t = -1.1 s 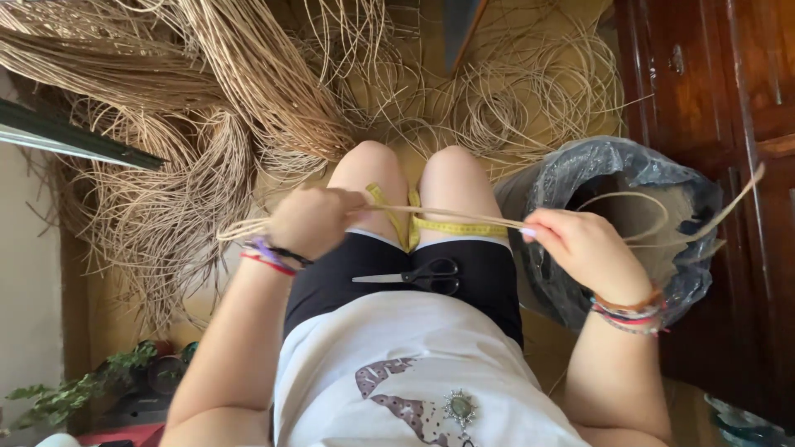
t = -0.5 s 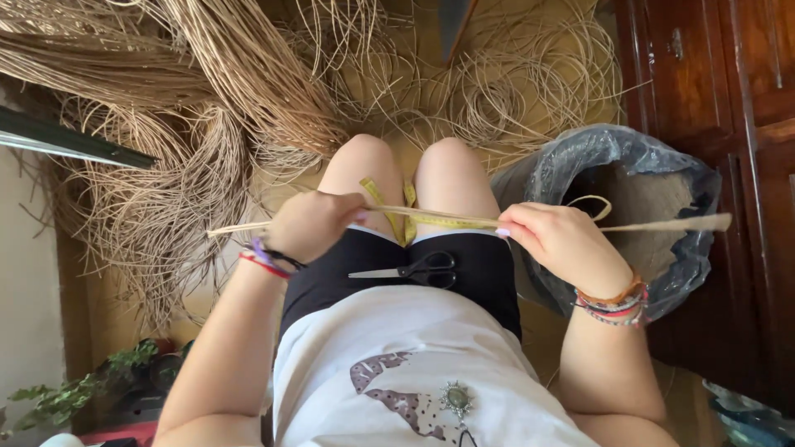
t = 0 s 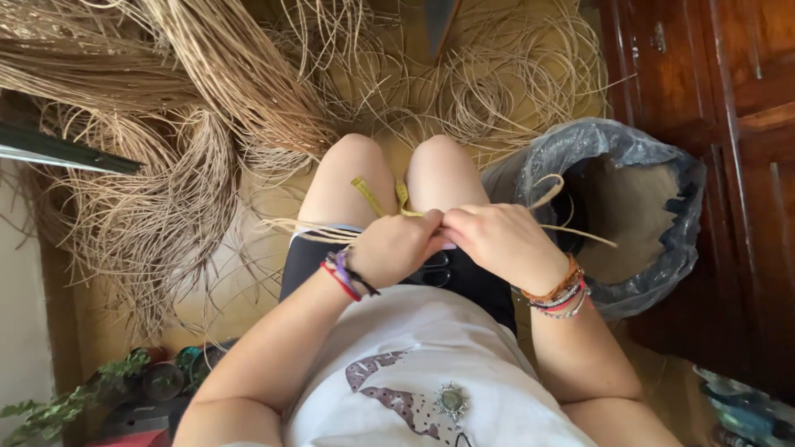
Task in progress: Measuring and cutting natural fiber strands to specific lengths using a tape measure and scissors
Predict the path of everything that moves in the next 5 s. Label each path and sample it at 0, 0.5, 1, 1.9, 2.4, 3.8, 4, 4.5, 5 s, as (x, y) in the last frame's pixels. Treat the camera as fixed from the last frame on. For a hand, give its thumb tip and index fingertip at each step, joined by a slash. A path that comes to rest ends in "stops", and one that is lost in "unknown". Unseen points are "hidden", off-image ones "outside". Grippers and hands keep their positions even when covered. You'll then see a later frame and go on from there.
bunch of tan fiber strands: (440, 227) (430, 221) (402, 196) (424, 229) (414, 221) (377, 182) (377, 182) (405, 200) (439, 160)
black-handled scissors: (422, 269) (422, 269) (422, 269) (462, 227) (472, 229) (400, 268) stops
left hand: (443, 243)/(438, 229) (405, 237)/(394, 223) (407, 201)/(409, 198) (418, 236)/(418, 252) (416, 240)/(418, 257) (371, 178)/(379, 193) (377, 184)/(382, 200) (398, 204)/(396, 220) (319, 186)/(326, 180)
right hand: (451, 233)/(451, 230) (476, 220)/(472, 215) (456, 254)/(447, 237) (468, 267)/(449, 239) (472, 267)/(457, 250) (440, 207)/(443, 210) (440, 207)/(443, 212) (418, 218)/(407, 205) (503, 191)/(499, 208)

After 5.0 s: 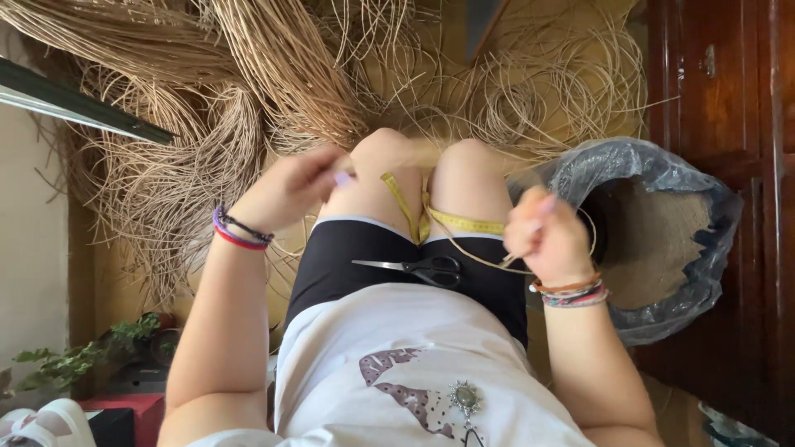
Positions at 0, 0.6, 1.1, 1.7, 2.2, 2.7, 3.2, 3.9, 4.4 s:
bunch of tan fiber strands: (472, 161) (463, 198) (484, 201) (485, 201) (483, 179) (485, 192) (487, 228) (494, 219) (482, 221)
left hand: (348, 174)/(355, 169) (332, 162)/(343, 149) (416, 260)/(415, 245) (444, 269)/(433, 252) (427, 244)/(409, 229) (367, 171)/(360, 157) (406, 198)/(406, 185) (380, 160)/(380, 145) (424, 200)/(422, 189)
right hand: (534, 200)/(527, 217) (545, 224)/(532, 264) (464, 237)/(465, 243) (455, 229)/(468, 241) (503, 213)/(499, 231) (579, 233)/(533, 246) (527, 258)/(505, 221) (549, 244)/(540, 267) (514, 253)/(487, 255)

